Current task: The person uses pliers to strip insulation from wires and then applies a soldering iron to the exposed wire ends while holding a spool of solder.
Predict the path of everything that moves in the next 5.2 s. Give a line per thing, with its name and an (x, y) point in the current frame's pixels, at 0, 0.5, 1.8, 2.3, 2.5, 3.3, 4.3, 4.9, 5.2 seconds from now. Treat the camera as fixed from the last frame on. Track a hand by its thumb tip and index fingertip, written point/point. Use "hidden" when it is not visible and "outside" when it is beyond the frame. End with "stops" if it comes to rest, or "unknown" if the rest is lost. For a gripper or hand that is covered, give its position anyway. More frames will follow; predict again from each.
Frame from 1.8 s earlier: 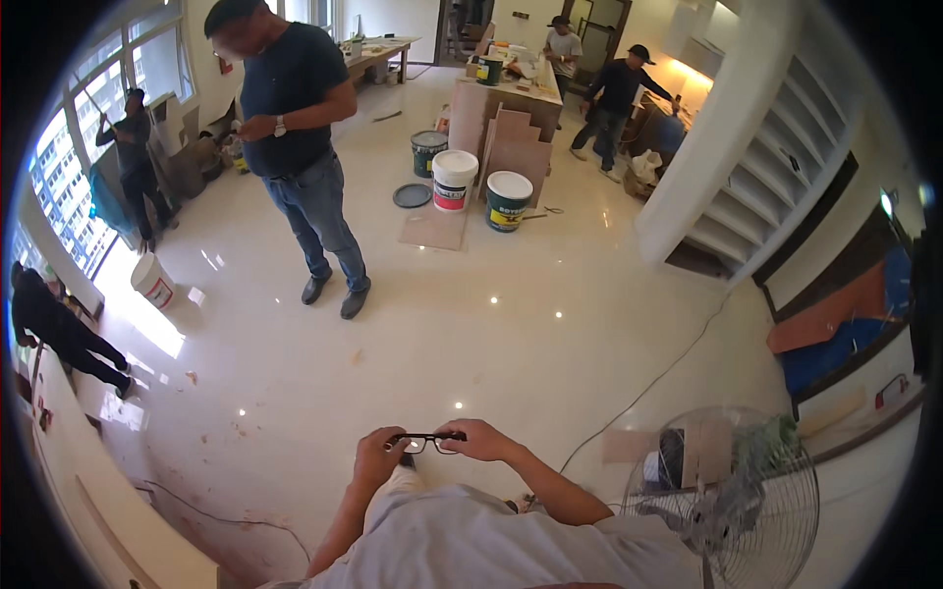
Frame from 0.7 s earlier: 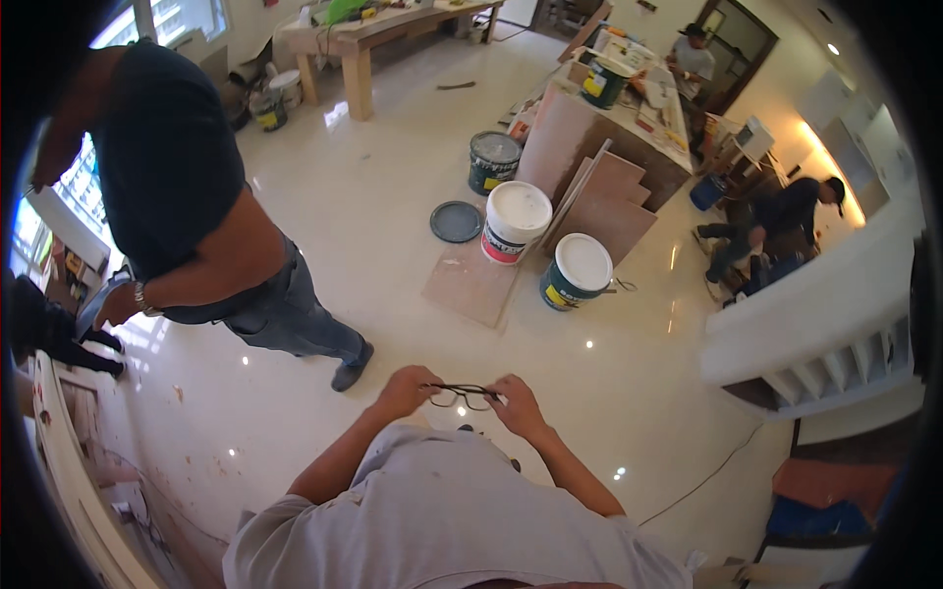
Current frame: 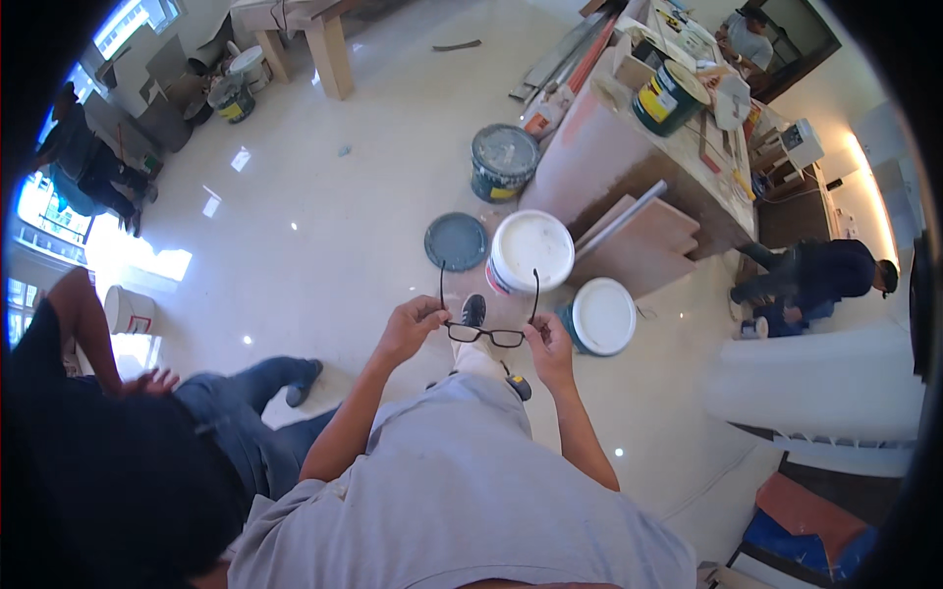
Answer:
black-framed eyeglasses: (485, 333) (468, 52) hidden hidden hidden hidden hidden hidden hidden
black and yellow combination pliers: hidden hidden hidden (684, 38) (684, 38) (684, 38) (684, 38) (684, 38) (673, 68)
left hand: (443, 311)/(445, 308) (405, 49)/(404, 38) outside outside outside outside outside (642, 3)/(644, 5) (640, 2)/(642, 3)
right hand: (524, 325)/(527, 320) (518, 54)/(524, 45) outside outside outside outside/(606, 1) (640, 4)/(644, 5) (669, 37)/(676, 39) (666, 69)/(668, 73)

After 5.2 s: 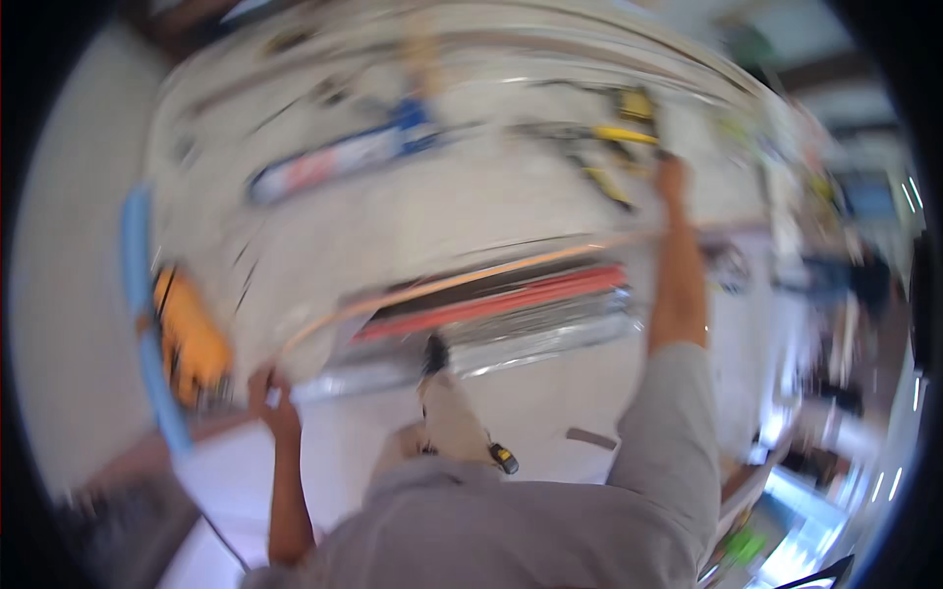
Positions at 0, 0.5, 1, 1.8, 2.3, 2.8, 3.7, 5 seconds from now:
black and yellow combination pliers: (657, 144) (657, 188) (309, 446) (286, 337) (287, 340) (289, 351) stops
orange LED strip with red and black wires: (457, 278) (457, 278) (457, 263) (493, 243) (485, 246) (473, 250) stops
left hand: (280, 372)/(273, 364) (280, 369)/(270, 356) (329, 478)/(309, 442) (312, 368)/(272, 355) (309, 373)/(264, 355) (264, 329)/(251, 310) (262, 320)/(251, 303) (281, 323)/(274, 305)
right hand: (656, 157)/(663, 151) (724, 236)/(709, 228) (313, 386)/(295, 348) (314, 307)/(303, 290) (311, 312)/(304, 299) (308, 316)/(305, 307) (310, 316)/(301, 308) (277, 314)/(280, 308)

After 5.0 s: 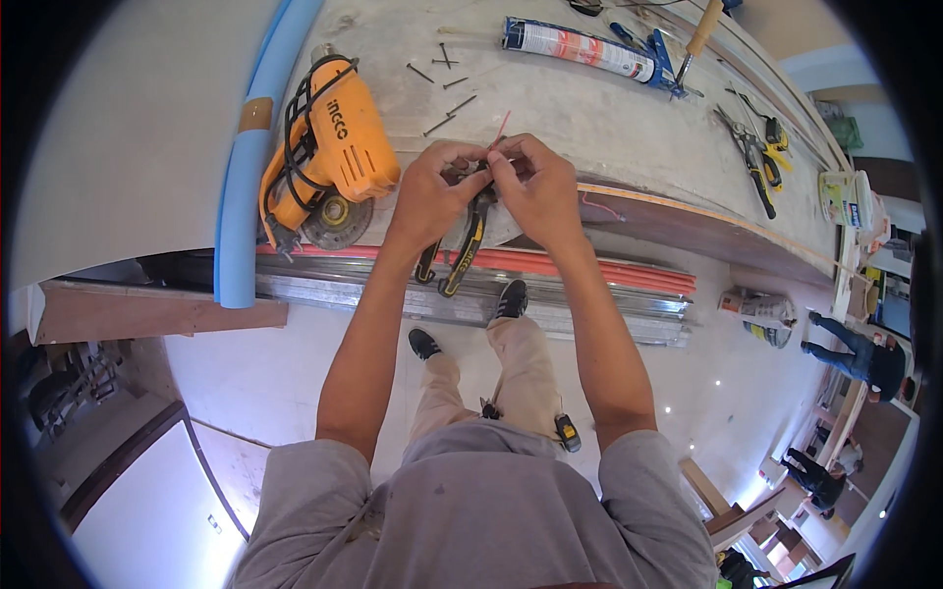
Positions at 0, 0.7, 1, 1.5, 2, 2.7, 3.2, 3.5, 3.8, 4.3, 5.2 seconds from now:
right hand: (495, 157)/(498, 153) (521, 172)/(513, 163) (531, 163)/(517, 153) (504, 157)/(506, 153) (504, 169)/(511, 164) (501, 161)/(499, 156) (514, 178)/(500, 168) (515, 176)/(501, 161) (509, 169)/(503, 159) (512, 168)/(510, 151) (516, 164)/(518, 137)

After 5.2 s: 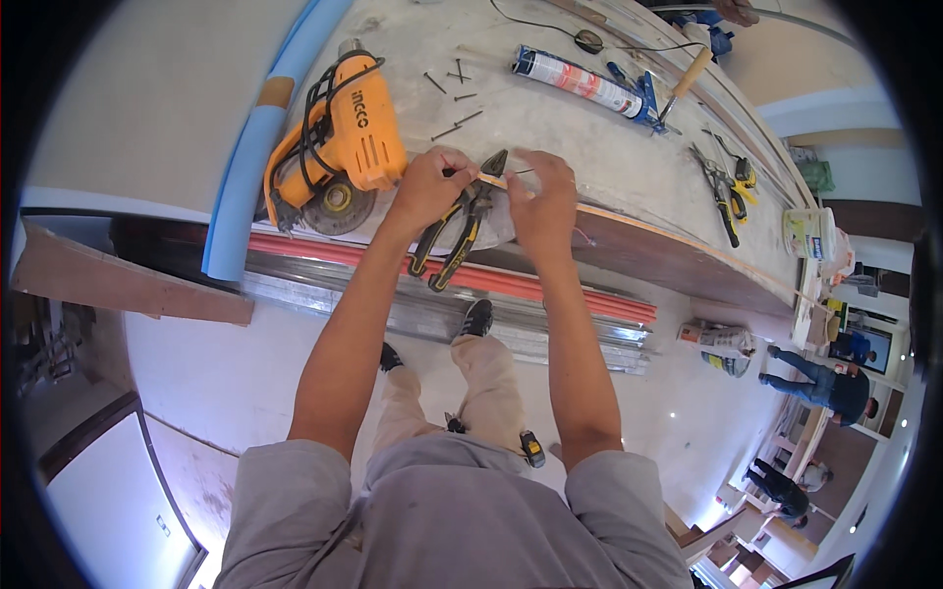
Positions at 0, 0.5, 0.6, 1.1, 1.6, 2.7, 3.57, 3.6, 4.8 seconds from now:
right hand: (508, 177)/(513, 153) (456, 175)/(453, 158) (476, 159)/(483, 151) (528, 184)/(538, 171) (507, 170)/(517, 144) (486, 176)/(491, 166) (491, 176)/(504, 158) (492, 177)/(507, 156) (510, 183)/(516, 175)

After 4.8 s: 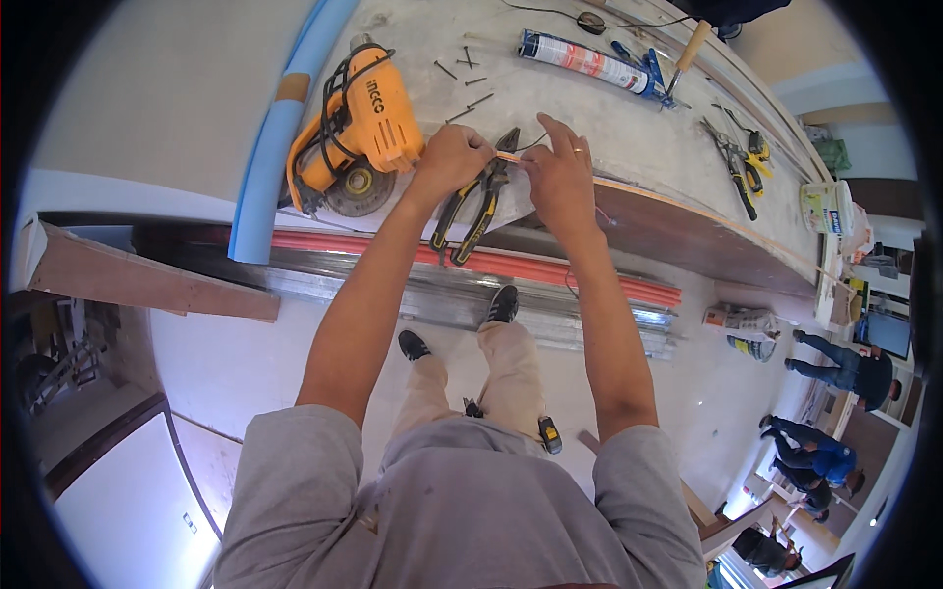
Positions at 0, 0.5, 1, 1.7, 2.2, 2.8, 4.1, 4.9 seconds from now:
orange LED strip with red and black wires: (657, 197) (651, 192) (657, 195) (649, 190) (639, 181) (616, 179) (646, 185) (669, 193)
right hand: (526, 159)/(532, 152) (510, 152)/(508, 132) (523, 160)/(516, 152) (506, 157)/(509, 150) (499, 152)/(493, 111) (504, 157)/(501, 114) (513, 163)/(512, 150) (529, 148)/(530, 147)

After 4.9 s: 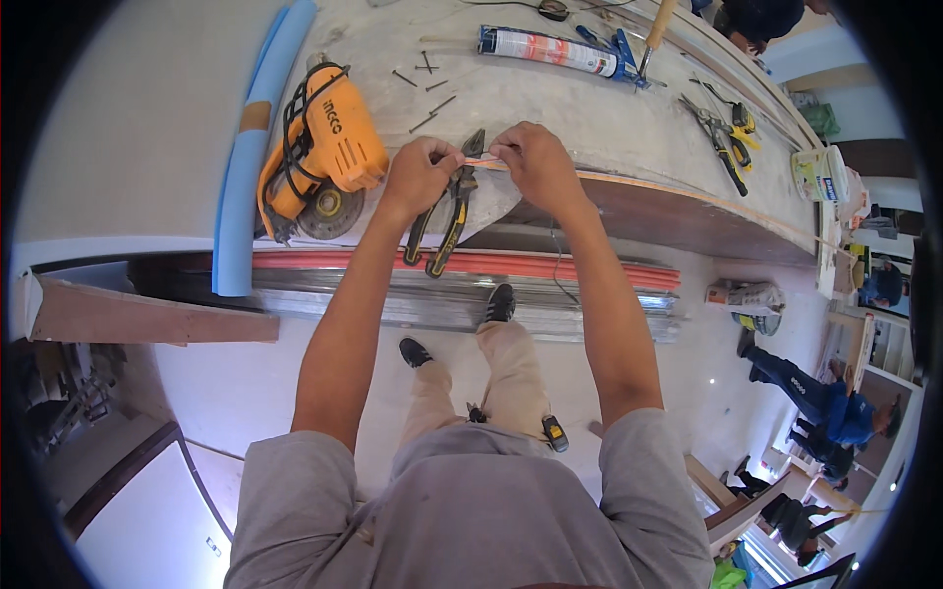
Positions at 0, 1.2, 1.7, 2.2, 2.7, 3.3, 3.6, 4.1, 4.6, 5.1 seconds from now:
orange LED strip with red and black wires: (642, 183) (662, 188) (667, 184) (665, 187) (643, 185) (622, 180) stops
wooden-handled soldering iron: (657, 29) (657, 29) (657, 29) (657, 29) (657, 29) (657, 29) (657, 29) (657, 29) (686, 14) (532, 142)
left hand: (461, 157)/(454, 156) (450, 160)/(448, 160) (454, 155)/(452, 155) (437, 150)/(432, 150) (445, 151)/(438, 153) (394, 302)/(391, 299) (330, 276)/(326, 267) (432, 323)/(430, 318) (437, 349)/(436, 343) (504, 179)/(510, 175)
right hand: (498, 148)/(500, 147) (477, 166)/(471, 165) (480, 166)/(471, 158) (464, 176)/(461, 165) (512, 214)/(504, 190) (478, 253)/(480, 248) (445, 284)/(444, 278) (669, 59)/(683, 61) outside (520, 188)/(514, 164)

